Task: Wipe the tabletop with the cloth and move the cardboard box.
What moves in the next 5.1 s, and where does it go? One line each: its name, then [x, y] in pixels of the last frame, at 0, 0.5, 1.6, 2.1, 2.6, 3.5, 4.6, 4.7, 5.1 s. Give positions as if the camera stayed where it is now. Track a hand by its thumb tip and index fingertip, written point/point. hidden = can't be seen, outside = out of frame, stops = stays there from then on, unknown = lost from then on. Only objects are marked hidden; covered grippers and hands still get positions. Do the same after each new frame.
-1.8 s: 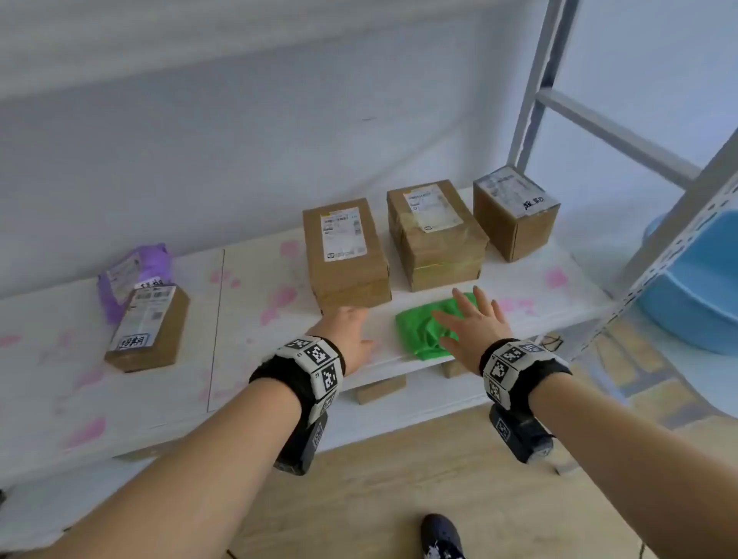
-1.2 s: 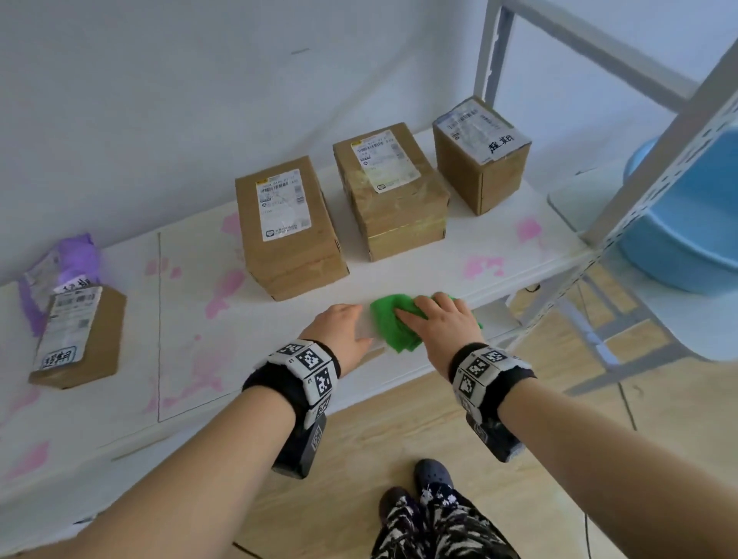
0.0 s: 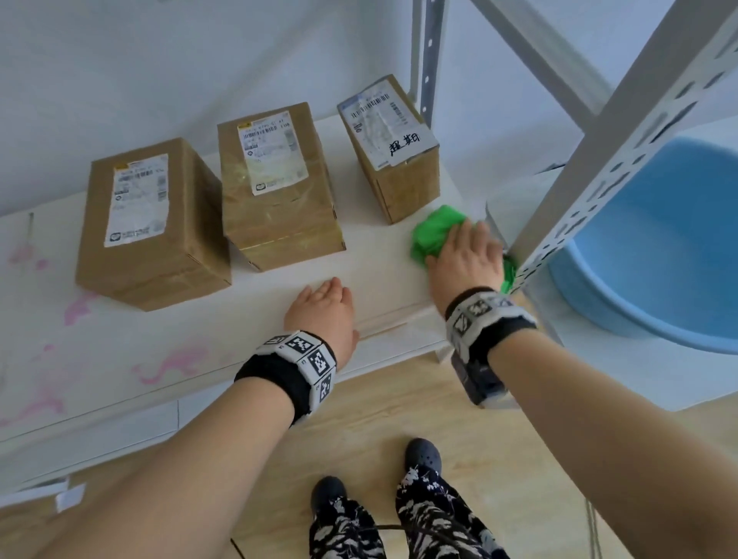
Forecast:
green cloth: [455, 244] [426, 259] [454, 244] [407, 268] [388, 266] [448, 241] [367, 216] [373, 216] [379, 156]
small cardboard box with handwritten label: [390, 148] [390, 148] [390, 148] [390, 148] [390, 148] [377, 142] [282, 99] [281, 97] [272, 88]
cardboard box with yellowish tape: [280, 186] [280, 186] [275, 169] [267, 180] [236, 192] [252, 215] stops
left hand: [359, 319]/[346, 275] [346, 325]/[334, 280] [355, 222]/[321, 161] [330, 221]/[299, 177] [291, 226]/[258, 187] [416, 140]/[355, 109] [305, 85]/[233, 64] [303, 80]/[233, 70] [283, 68]/[226, 66]
right hand: [435, 257]/[461, 223] [410, 277]/[405, 237] [429, 249]/[446, 216] [372, 278]/[385, 238] [352, 274]/[360, 235] [424, 246]/[434, 212] [358, 241]/[344, 215] [374, 245]/[347, 220] [381, 191]/[370, 155]

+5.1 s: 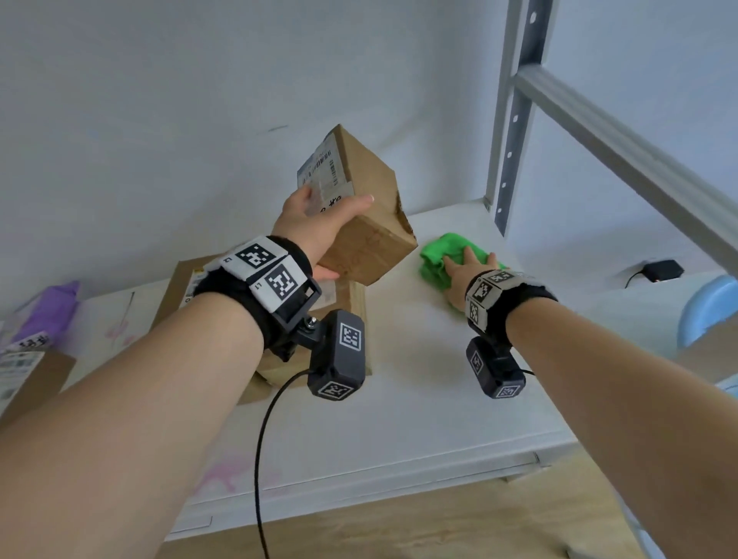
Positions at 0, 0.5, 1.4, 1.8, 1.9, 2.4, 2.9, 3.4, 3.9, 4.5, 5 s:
green cloth: [452, 259] [408, 265] [449, 226] [440, 261] [470, 247] [450, 296] [417, 322] [407, 345] [450, 373] [555, 402] [511, 393]
small cardboard box with handwritten label: [355, 205] [333, 183] [330, 201] [338, 203] [339, 205] [337, 207] [340, 217] [366, 226] [412, 244] [503, 255] [508, 259]
left hand: [370, 195]/[316, 187] [335, 158]/[322, 179] [320, 181]/[315, 207] [333, 189]/[320, 210] [335, 188]/[320, 210] [344, 191]/[321, 208] [341, 210]/[315, 215] [375, 219]/[331, 215] [443, 247]/[386, 222] [573, 273]/[488, 231] [427, 280]/[369, 242]
right hand: [453, 296]/[442, 257] [419, 283]/[401, 258] [445, 271]/[437, 230] [451, 299]/[430, 263] [465, 295]/[458, 253] [461, 329]/[433, 295] [427, 354]/[404, 320] [416, 379]/[395, 334] [442, 414]/[419, 359] [538, 446]/[501, 380] [502, 432]/[472, 373]

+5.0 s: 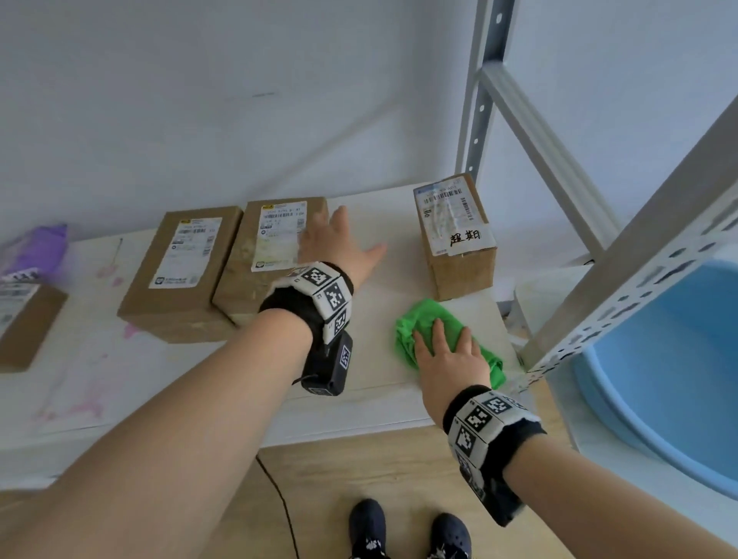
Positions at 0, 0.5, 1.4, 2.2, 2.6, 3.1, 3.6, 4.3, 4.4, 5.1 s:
green cloth: [444, 341] [409, 335] [326, 304] [331, 273] [339, 263] [359, 237] [342, 226] [367, 211] [365, 216] [343, 318]
cardboard box with yellowish tape: [273, 258] [288, 264] [201, 250] [170, 226] [150, 236] stops
left hand: [383, 244]/[339, 208] [337, 295]/[271, 263] [166, 246]/[169, 252] [158, 247]/[118, 221] [169, 277]/[119, 241] [265, 296]/[282, 271] [320, 334]/[292, 296] [311, 333]/[290, 300] [305, 327]/[289, 298] [181, 365]/[201, 355]
right hand: [432, 370]/[416, 325] [408, 371]/[382, 327] [318, 345]/[303, 320] [327, 308]/[311, 276] [318, 294]/[317, 264] [348, 263]/[344, 239] [337, 255]/[328, 230] [357, 243]/[344, 215] [356, 244]/[347, 217] [339, 356]/[304, 329]

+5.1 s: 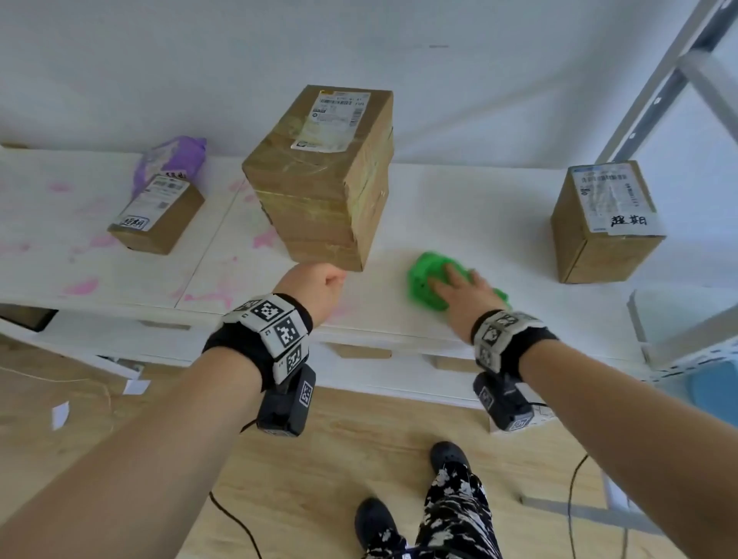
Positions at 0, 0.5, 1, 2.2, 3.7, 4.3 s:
green cloth: [444, 282] [419, 299] [430, 329] stops
small cardboard box with handwritten label: [604, 221] [604, 221] [604, 221] [608, 206] [589, 206] [589, 206]
cardboard box with yellowish tape: [325, 152] [325, 152] [332, 151] [496, 217] [510, 236] [510, 236]
large cardboard box with white label: [331, 234] [331, 234] [331, 234] [331, 234] [410, 191] [420, 199]
left hand: [336, 274]/[345, 272] [324, 206]/[315, 175] [291, 148]/[270, 157] [503, 250]/[483, 207] [378, 217]/[361, 213] [388, 215]/[380, 205]
right hand: [459, 309]/[425, 277] [424, 330]/[396, 289] [341, 169]/[350, 172] [580, 241]/[608, 203] [426, 211]/[453, 197] [425, 243]/[435, 203]

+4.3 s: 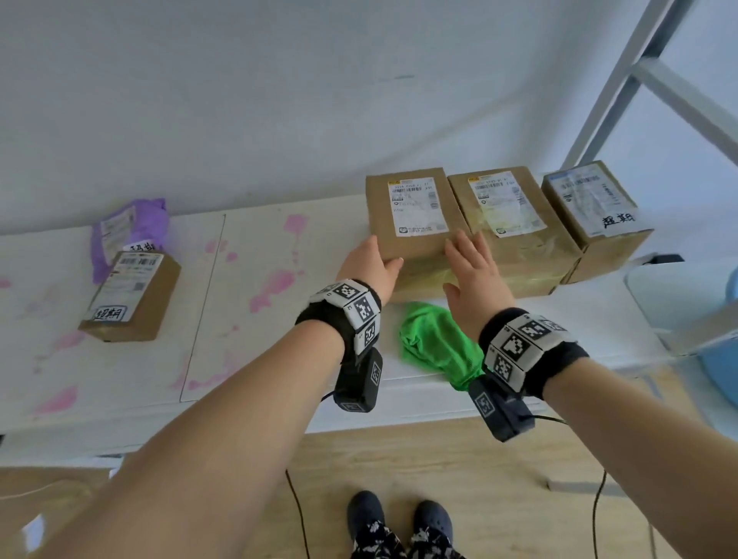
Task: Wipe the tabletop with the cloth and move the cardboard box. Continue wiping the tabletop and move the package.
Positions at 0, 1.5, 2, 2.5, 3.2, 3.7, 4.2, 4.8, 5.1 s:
green cloth: [444, 346] [356, 327] [319, 335] [259, 349] [306, 319] [291, 318] [311, 284] [349, 235] [277, 288]
left hand: [401, 258]/[386, 247] [193, 421]/[192, 386] [140, 443]/[142, 396] [107, 451]/[114, 402] [97, 459]/[115, 401] [163, 403]/[164, 376] [221, 358]/[203, 328] [240, 365]/[210, 321] [241, 365]/[212, 320]
right hand: [447, 281]/[446, 238] [318, 362]/[315, 320] [269, 374]/[260, 332] [211, 385]/[186, 353] [254, 359]/[250, 325] [263, 344]/[245, 314] [285, 301]/[277, 274] [325, 253]/[331, 237] [257, 312]/[242, 281]

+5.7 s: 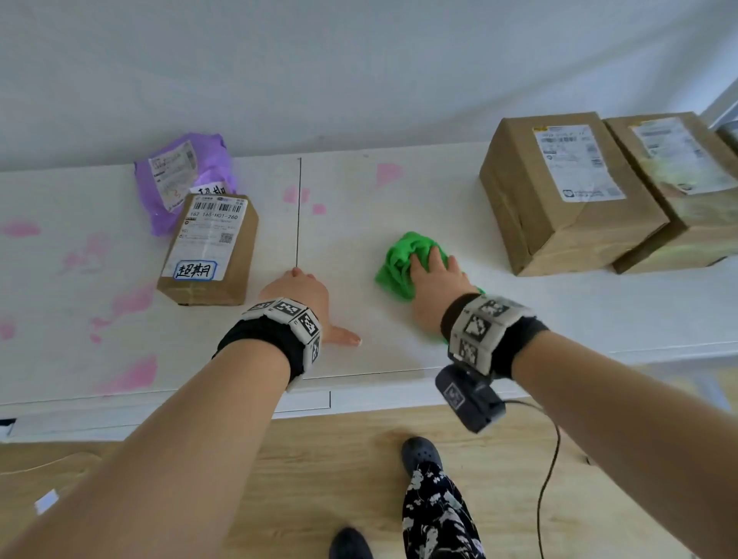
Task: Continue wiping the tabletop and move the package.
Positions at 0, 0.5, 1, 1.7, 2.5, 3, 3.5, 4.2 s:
green cloth: [415, 267] [374, 264] [391, 159] [348, 156] [296, 251] [297, 309] [360, 336] [507, 347]
left hand: [362, 338]/[307, 287] [360, 338]/[307, 285] [341, 329]/[295, 258] [341, 327]/[296, 252] [336, 335]/[292, 282] [299, 376]/[270, 363] [292, 404]/[266, 379] [428, 392]/[412, 346]
right hand: [423, 293]/[417, 250] [383, 287]/[370, 251] [378, 183]/[385, 156] [354, 176]/[354, 154] [315, 258]/[287, 239] [318, 329]/[275, 298] [376, 364]/[338, 312] [531, 382]/[490, 321]

